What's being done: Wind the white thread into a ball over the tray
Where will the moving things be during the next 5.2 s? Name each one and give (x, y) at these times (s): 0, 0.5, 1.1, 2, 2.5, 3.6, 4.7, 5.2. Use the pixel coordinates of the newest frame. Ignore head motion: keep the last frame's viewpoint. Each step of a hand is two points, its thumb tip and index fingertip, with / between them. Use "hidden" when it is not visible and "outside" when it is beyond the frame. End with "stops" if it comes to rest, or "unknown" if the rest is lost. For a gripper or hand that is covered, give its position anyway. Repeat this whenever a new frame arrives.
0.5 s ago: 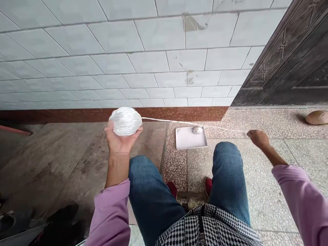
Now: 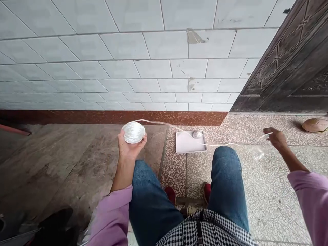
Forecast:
large ball of white thread: (134, 133) (163, 133) (181, 136) (192, 142) (189, 136) (183, 132) (192, 145) (184, 136)
left hand: (120, 126)/(131, 126) (160, 127)/(161, 126) (183, 139)/(181, 128) (192, 148)/(190, 132) (186, 134)/(188, 129) (189, 136)/(181, 125) (192, 148)/(192, 137) (184, 138)/(182, 131)

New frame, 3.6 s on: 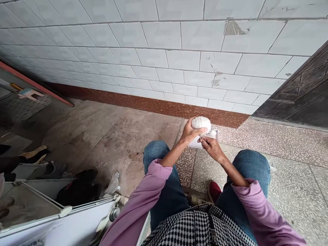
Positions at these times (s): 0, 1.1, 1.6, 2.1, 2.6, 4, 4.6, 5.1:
large ball of white thread: (201, 125) (209, 139) (201, 129) (204, 133) (207, 138) hidden (205, 137) (202, 133)
left hand: (207, 130)/(199, 118) (208, 141)/(209, 132) (202, 131)/(200, 123) unknown
right hand: (200, 139)/(201, 145) (212, 128)/(217, 133) (199, 145)/(202, 150) (211, 131)/(216, 138) (208, 127)/(213, 133) (207, 131)/(212, 135) (207, 137)/(212, 142) (203, 146)/(207, 154)

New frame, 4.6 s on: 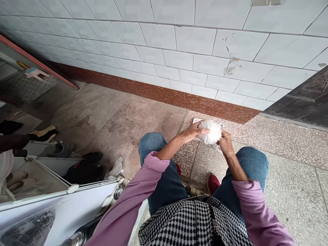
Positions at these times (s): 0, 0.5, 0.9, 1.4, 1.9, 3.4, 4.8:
large ball of white thread: (210, 131) (207, 127) (209, 139) (211, 140) (210, 129) (214, 142) (209, 137)
left hand: (209, 132)/(211, 124) (210, 134)/(207, 118) (212, 141)/(213, 133) (211, 142)/(215, 133) (208, 127)/(212, 125) (211, 145)/(217, 135) (202, 133)/(215, 129)
right hand: (213, 132)/(217, 137) (208, 142)/(211, 149) (213, 137)/(219, 141) (217, 134)/(223, 137) (212, 133)/(212, 141) (222, 133)/(223, 138) (222, 137)/(224, 143)

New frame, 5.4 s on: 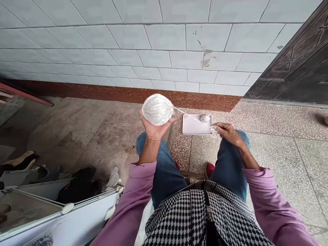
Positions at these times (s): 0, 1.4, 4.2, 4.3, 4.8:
large ball of white thread: (157, 109) (125, 138) (205, 124) (202, 124) (200, 122)
left hand: (139, 105)/(162, 100) (107, 137)/(127, 130) (202, 160)/(204, 168) (202, 161)/(206, 170) (195, 148)/(198, 152)

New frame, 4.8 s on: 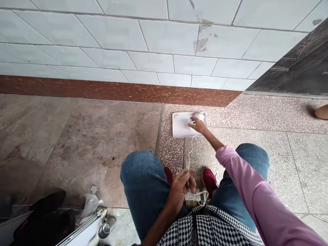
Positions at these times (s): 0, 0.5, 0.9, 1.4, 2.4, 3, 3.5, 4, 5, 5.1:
left hand: (192, 172)/(195, 172) (187, 164)/(189, 164) (172, 141)/(175, 142) (189, 148)/(200, 154) (174, 188)/(175, 172) (117, 154)/(129, 146) (54, 185)/(65, 175) (174, 187)/(176, 178) (194, 187)/(191, 181) (195, 186)/(191, 187)
right hand: (186, 124)/(189, 120) (192, 188)/(186, 174) (209, 198)/(200, 198) (224, 182)/(211, 183) (276, 164)/(261, 156) (258, 149)/(257, 149) (256, 148)/(251, 145) (195, 188)/(191, 177) (196, 178)/(197, 184) (193, 183)/(193, 190)

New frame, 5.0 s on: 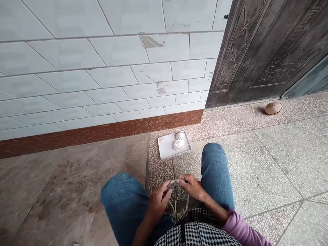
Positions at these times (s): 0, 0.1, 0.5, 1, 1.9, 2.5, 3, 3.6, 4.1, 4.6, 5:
large ball of white thread: (179, 145) (179, 145) (179, 145) (179, 145) (179, 145) (178, 145) (180, 145) (169, 131) (170, 157) (171, 147) (168, 146)
left hand: (174, 189)/(174, 187) (175, 188)/(175, 193) (164, 188)/(166, 190) (156, 166)/(158, 172) (174, 176)/(172, 184) (175, 148)/(174, 145) (183, 150)/(179, 142) (171, 137)/(167, 125) (165, 171)/(173, 145) (172, 161)/(171, 137) (170, 155)/(168, 135)
right hand: (174, 179)/(179, 188) (172, 184)/(176, 194) (176, 183)/(177, 191) (177, 177)/(179, 184) (173, 178)/(169, 171) (176, 194)/(177, 199) (174, 214)/(172, 216) (180, 185)/(174, 179) (176, 138)/(170, 135) (178, 141)/(176, 142) (179, 139)/(181, 143)

